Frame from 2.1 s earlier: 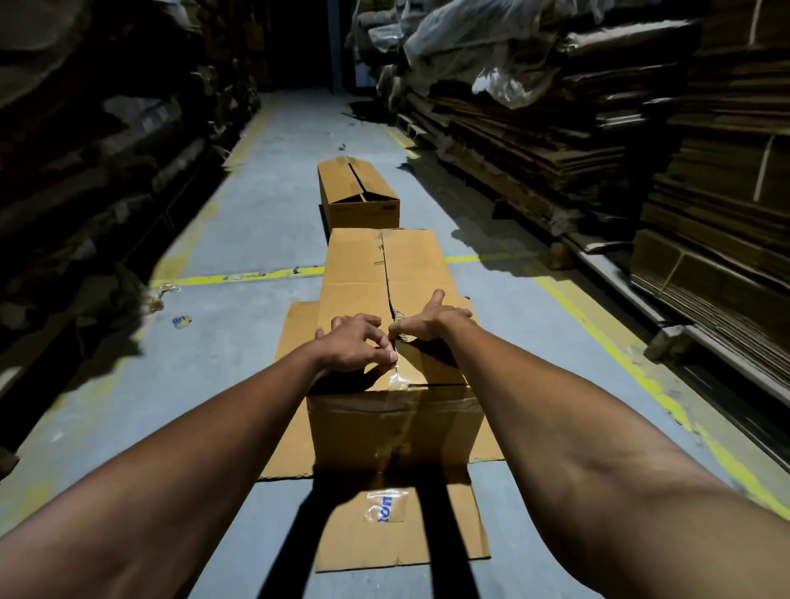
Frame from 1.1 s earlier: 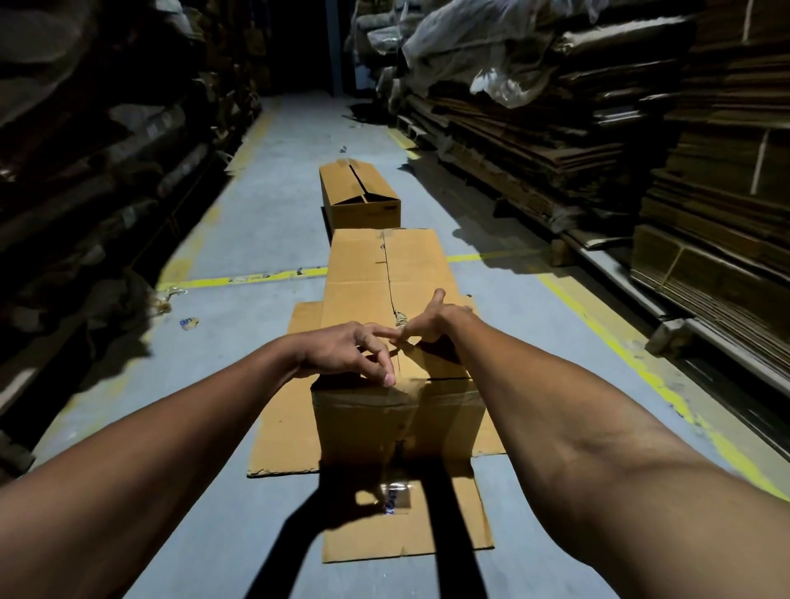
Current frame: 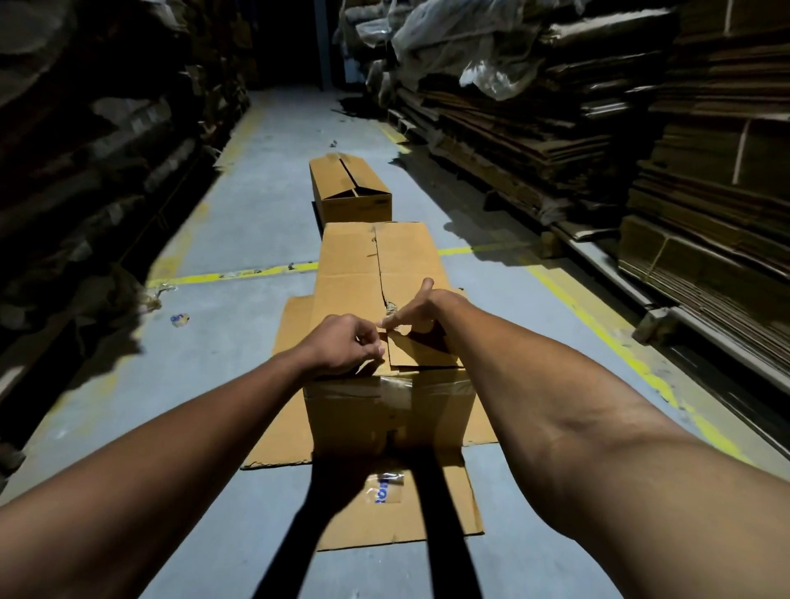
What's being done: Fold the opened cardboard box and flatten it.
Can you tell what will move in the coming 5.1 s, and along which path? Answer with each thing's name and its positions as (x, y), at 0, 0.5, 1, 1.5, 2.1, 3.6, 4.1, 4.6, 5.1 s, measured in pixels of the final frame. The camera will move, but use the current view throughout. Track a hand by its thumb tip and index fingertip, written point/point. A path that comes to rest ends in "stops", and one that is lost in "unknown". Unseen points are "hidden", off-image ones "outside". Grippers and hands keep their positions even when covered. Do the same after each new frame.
taped cardboard box with blue lettering: (385, 352) (386, 350) (395, 372) (398, 401) (387, 394) (388, 361) (389, 364) (388, 373) (395, 406)
left hand: (386, 349)/(379, 354) (368, 332)/(321, 310) (345, 326)/(327, 332) (334, 337)/(322, 345) (375, 304)/(345, 286) (371, 245)/(369, 252) (370, 229)/(364, 247) (369, 277)/(348, 263) (384, 342)/(355, 348)
right hand: (383, 325)/(432, 288) (381, 323)/(424, 307) (401, 317)/(451, 311) (409, 298)/(450, 313) (370, 307)/(411, 273) (375, 300)/(403, 274) (377, 300)/(403, 274) (376, 302)/(409, 279) (379, 350)/(431, 315)

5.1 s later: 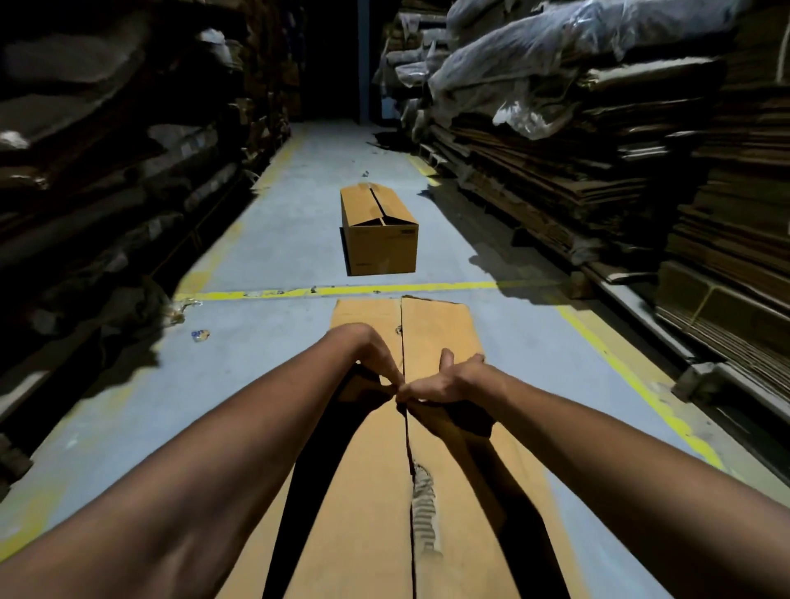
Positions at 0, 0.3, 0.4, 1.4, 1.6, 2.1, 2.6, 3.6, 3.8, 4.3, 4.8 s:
taped cardboard box with blue lettering: (407, 451) (398, 446) (392, 440) (419, 434) (418, 436) (419, 439) (416, 447) (403, 425) (408, 420) (398, 399) (400, 395)
left hand: (401, 379)/(370, 383) (398, 342)/(336, 301) (406, 353)/(335, 314) (300, 322)/(303, 330) (287, 337)/(281, 336) (306, 331)/(265, 282) (323, 377)/(301, 331) (348, 362)/(346, 338) (347, 339)/(350, 306) (338, 316)/(335, 289) (341, 314)/(345, 272)
right hand: (394, 388)/(452, 352) (422, 299)/(459, 296) (435, 288)/(453, 303) (509, 315)/(522, 304) (547, 340)/(537, 288) (458, 406)/(469, 399) unknown

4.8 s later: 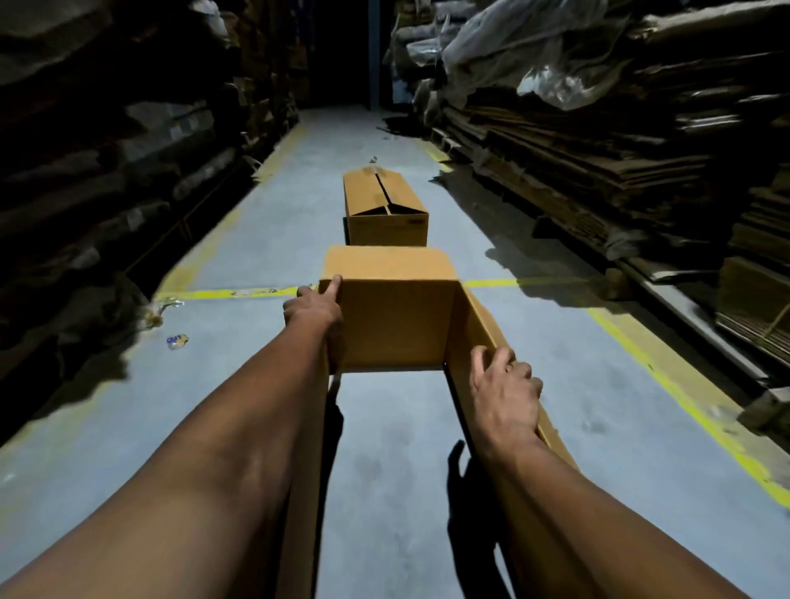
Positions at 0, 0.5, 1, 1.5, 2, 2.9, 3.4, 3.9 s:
taped cardboard box with blue lettering: (401, 432) (407, 466) (410, 512) (394, 513) (381, 506) (360, 512) (373, 515) (457, 395)
left hand: (330, 326)/(336, 273) (315, 394)/(296, 383) (315, 464)/(293, 476) (354, 483)/(305, 476) (331, 454)/(280, 450) (391, 343)/(376, 352) (403, 336)/(375, 352) (480, 212)/(450, 224)
right hand: (500, 393)/(490, 350) (538, 449)/(544, 427) (515, 452)/(506, 447) (525, 457)/(574, 486) (548, 329)/(560, 368) (459, 319)/(423, 341) (463, 332)/(411, 373) (653, 318)/(609, 360)

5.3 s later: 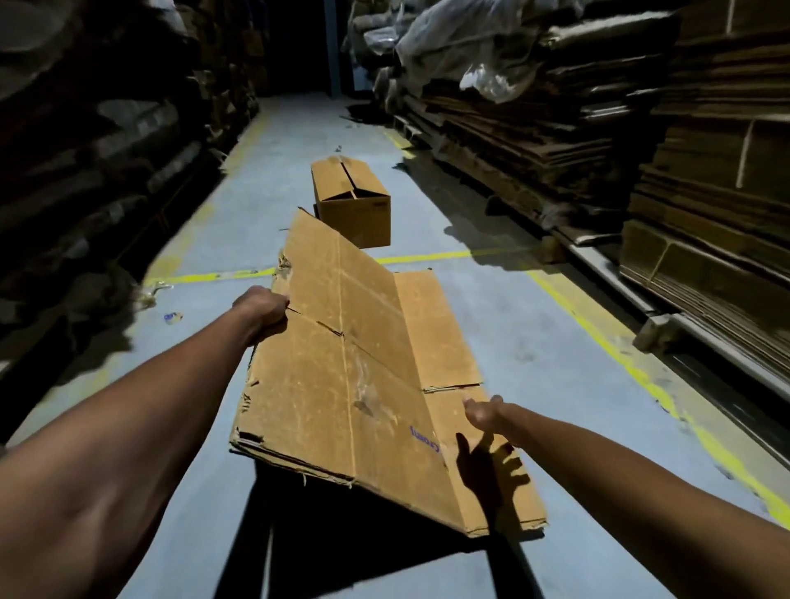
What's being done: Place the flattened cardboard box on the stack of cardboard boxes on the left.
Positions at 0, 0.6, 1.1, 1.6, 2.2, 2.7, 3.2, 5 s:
taped cardboard box with blue lettering: (370, 371) (375, 369) (375, 380) (369, 386) (380, 373) (373, 238) outside hidden
left hand: (285, 300)/(275, 320) (272, 308)/(265, 327) (272, 317)/(256, 334) (274, 323)/(256, 334) (273, 308)/(259, 322) (233, 170)/(220, 190) outside unknown
right hand: (467, 399)/(496, 398) (471, 385)/(506, 391) (469, 408)/(488, 422) (469, 399)/(513, 406) (478, 329)/(493, 342) (508, 175)/(520, 194) outside unknown

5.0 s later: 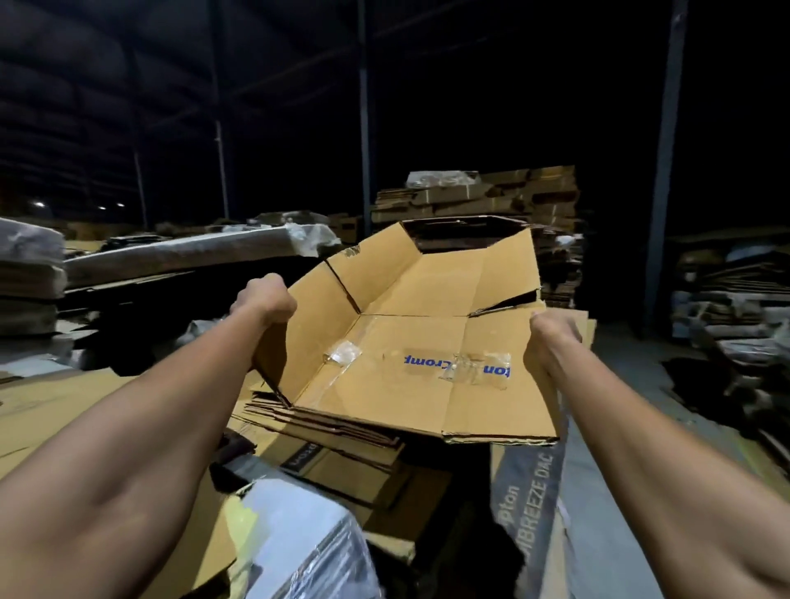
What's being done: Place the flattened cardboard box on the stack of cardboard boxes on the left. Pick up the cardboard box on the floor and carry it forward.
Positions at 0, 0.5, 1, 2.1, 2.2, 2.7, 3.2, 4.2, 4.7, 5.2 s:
taped cardboard box with blue lettering: (413, 331) (387, 335) (374, 347) (377, 353) (377, 353) (377, 353) hidden hidden hidden hidden
left hand: (285, 308)/(282, 302) (286, 321)/(283, 315) (287, 345)/(278, 325) (474, 328)/(471, 327) (525, 338)/(523, 341) outside/(781, 545) outside outside outside outside
right hand: (529, 322)/(538, 330) (463, 332)/(465, 343) (444, 357)/(447, 367) (527, 340)/(530, 338) (575, 354)/(583, 359) outside outside outside outside outside

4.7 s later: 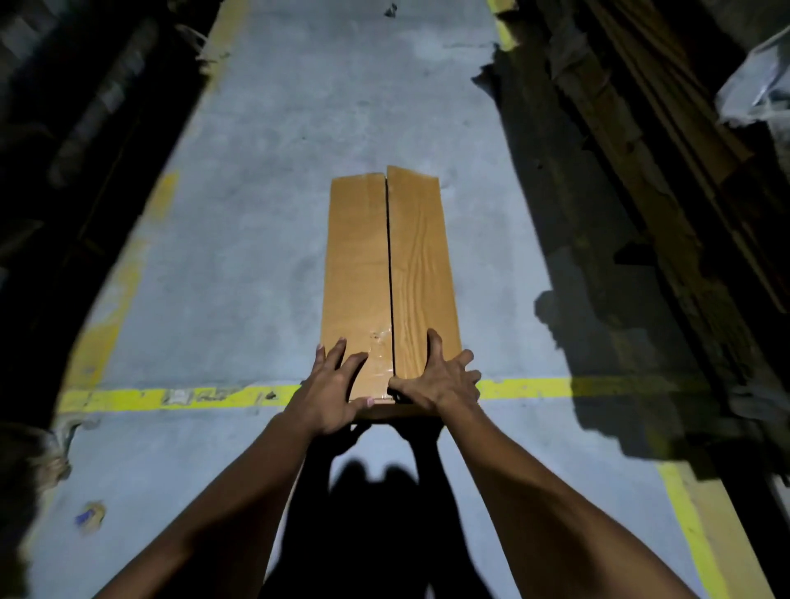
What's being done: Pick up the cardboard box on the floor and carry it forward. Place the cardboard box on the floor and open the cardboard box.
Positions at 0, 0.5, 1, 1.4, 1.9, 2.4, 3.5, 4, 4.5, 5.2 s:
smaller plain brown cardboard box: (390, 296) (387, 422) (391, 452) (386, 463) (387, 435) (391, 422) (392, 480) (388, 527) (387, 505) (385, 506)
left hand: (375, 399)/(363, 350) (376, 558)/(354, 483) (378, 564)/(346, 494) (340, 531)/(324, 487) (275, 482)/(177, 494) (327, 476)/(309, 461) (335, 478)/(326, 490) outside/(369, 592) outside (307, 530)/(297, 484)
right hand: (390, 385)/(432, 334) (385, 538)/(440, 466) (380, 531)/(441, 446) (430, 533)/(444, 476) (492, 464)/(500, 409) (458, 471)/(468, 466) (439, 504)/(441, 495) unknown

